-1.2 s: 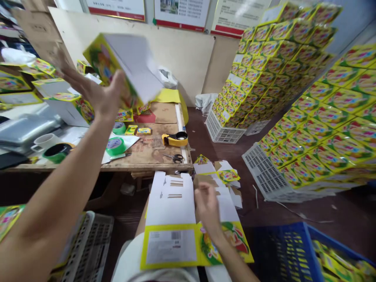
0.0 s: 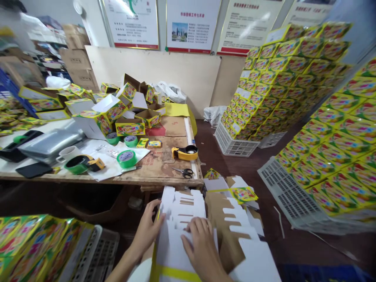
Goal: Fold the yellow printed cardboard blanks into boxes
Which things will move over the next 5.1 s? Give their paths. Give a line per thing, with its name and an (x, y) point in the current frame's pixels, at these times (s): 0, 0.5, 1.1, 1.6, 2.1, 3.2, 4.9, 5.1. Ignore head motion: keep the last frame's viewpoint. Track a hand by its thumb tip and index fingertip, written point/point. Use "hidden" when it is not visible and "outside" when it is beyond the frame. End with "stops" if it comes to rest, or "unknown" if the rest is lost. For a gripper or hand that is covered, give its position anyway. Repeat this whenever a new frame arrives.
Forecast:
yellow printed cardboard box: (209, 255) (197, 260) (195, 239) (201, 243) (201, 248) (124, 62) hidden hidden
yellow printed cardboard box: hidden hidden hidden hidden (254, 279) (212, 256) (201, 253) (200, 255)
left hand: (164, 212)/(162, 202) outside/(189, 258) (161, 210)/(163, 200) (166, 232)/(179, 207) (200, 268)/(209, 240) (170, 145)/(156, 125) (194, 252)/(200, 218) (194, 251)/(210, 234)
right hand: (187, 235)/(186, 235) (192, 257)/(196, 252) (194, 234)/(196, 240) (248, 241)/(263, 221) (234, 203)/(218, 204) (188, 231)/(185, 221) outside/(255, 247) (220, 267)/(212, 240)

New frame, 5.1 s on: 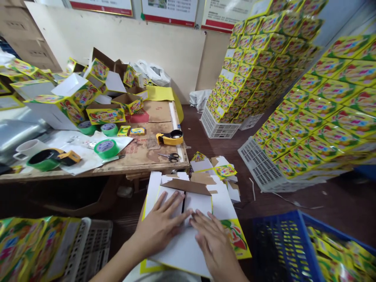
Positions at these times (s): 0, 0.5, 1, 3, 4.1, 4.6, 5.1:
yellow printed cardboard box: (235, 235) (235, 235) (235, 235) (195, 239) (191, 228) (189, 229) (83, 18)
yellow printed cardboard box: hidden hidden hidden hidden (232, 226) (232, 226) (191, 218)
left hand: (178, 225)/(191, 208) (152, 203)/(155, 201) unknown
right hand: (199, 233)/(193, 213) (190, 210)/(195, 204) (204, 189)/(203, 184) (189, 251)/(199, 250) (226, 196)/(212, 188) (192, 209)/(199, 200) (174, 202)/(175, 189)

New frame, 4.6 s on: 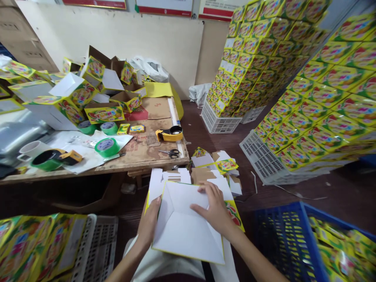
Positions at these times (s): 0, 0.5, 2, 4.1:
yellow printed cardboard box: (189, 222) (67, 8) hidden hidden
yellow printed cardboard box: (233, 215) (190, 211) (178, 226) hidden
left hand: (162, 201)/(167, 198) (162, 148)/(160, 134) unknown
right hand: (192, 203)/(198, 194) (175, 196)/(175, 184) (178, 211)/(183, 219) (177, 185)/(177, 180)

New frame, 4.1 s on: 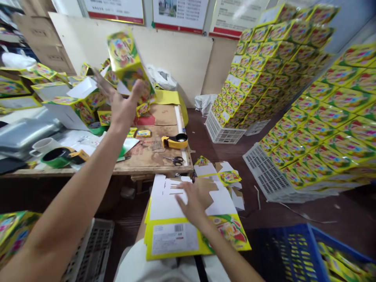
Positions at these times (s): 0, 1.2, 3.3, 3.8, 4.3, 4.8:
yellow printed cardboard box: (197, 223) (192, 221) hidden (86, 56) hidden hidden
yellow printed cardboard box: hidden (243, 230) (196, 219) (203, 240) (189, 206) (187, 213)
right hand: (181, 192)/(182, 187) (197, 214)/(197, 229) (176, 196)/(175, 189) (179, 210)/(180, 213) (189, 211)/(192, 224) (210, 199)/(206, 189)

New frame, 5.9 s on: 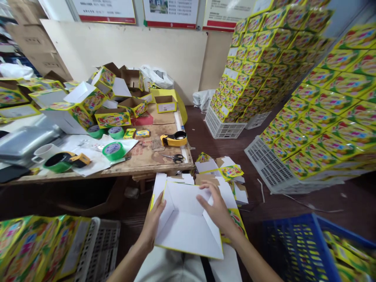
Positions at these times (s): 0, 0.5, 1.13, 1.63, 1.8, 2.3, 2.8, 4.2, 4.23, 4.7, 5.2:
yellow printed cardboard box: (188, 219) (101, 50) (118, 70) stops
yellow printed cardboard box: (236, 223) (199, 213) (205, 228) (210, 241) (210, 245) (180, 238) (173, 215) (176, 210) (177, 211) (181, 213) (101, 42)
yellow printed cardboard box: hidden hidden hidden hidden hidden (214, 214) (214, 214) (214, 214) (214, 214) (214, 214) (192, 205)
left hand: (166, 204)/(167, 196) (134, 105)/(115, 90) (156, 192)/(154, 184) (161, 200)/(160, 194) (161, 199)/(160, 194) (186, 229)/(195, 221) (171, 190)/(173, 197) (179, 218)/(184, 200) (176, 212)/(180, 198) (158, 196)/(159, 192) (149, 96)/(137, 84)
right hand: (199, 196)/(201, 191) (174, 194)/(174, 187) (179, 215)/(177, 209) (186, 212)/(181, 209) (187, 210)/(187, 211) (189, 224)/(194, 225) (184, 223)/(188, 231) (202, 180)/(195, 182) (199, 178)/(192, 186) (191, 195)/(195, 187) (178, 187)/(178, 179)

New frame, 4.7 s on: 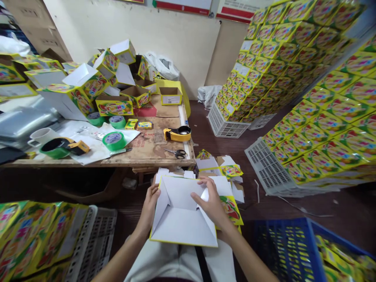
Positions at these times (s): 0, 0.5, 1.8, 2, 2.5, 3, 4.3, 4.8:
yellow printed cardboard box: (184, 211) (108, 9) (91, 41) stops
yellow printed cardboard box: (229, 208) (194, 203) (211, 237) (210, 239) (205, 244) (193, 202) (186, 213) (188, 213)
left hand: (159, 191)/(160, 186) (159, 82)/(145, 67) (167, 202)/(167, 195) (173, 212)/(174, 201) (177, 206)/(183, 211) (163, 183)/(159, 196) (158, 198)/(162, 195) (170, 198)/(165, 186)
right hand: (194, 193)/(199, 185) (180, 184)/(180, 175) (192, 215)/(192, 203) (193, 207)/(193, 200) (198, 219)/(199, 218) (191, 210)/(191, 215) (192, 200)/(198, 198) (197, 202)/(199, 183)

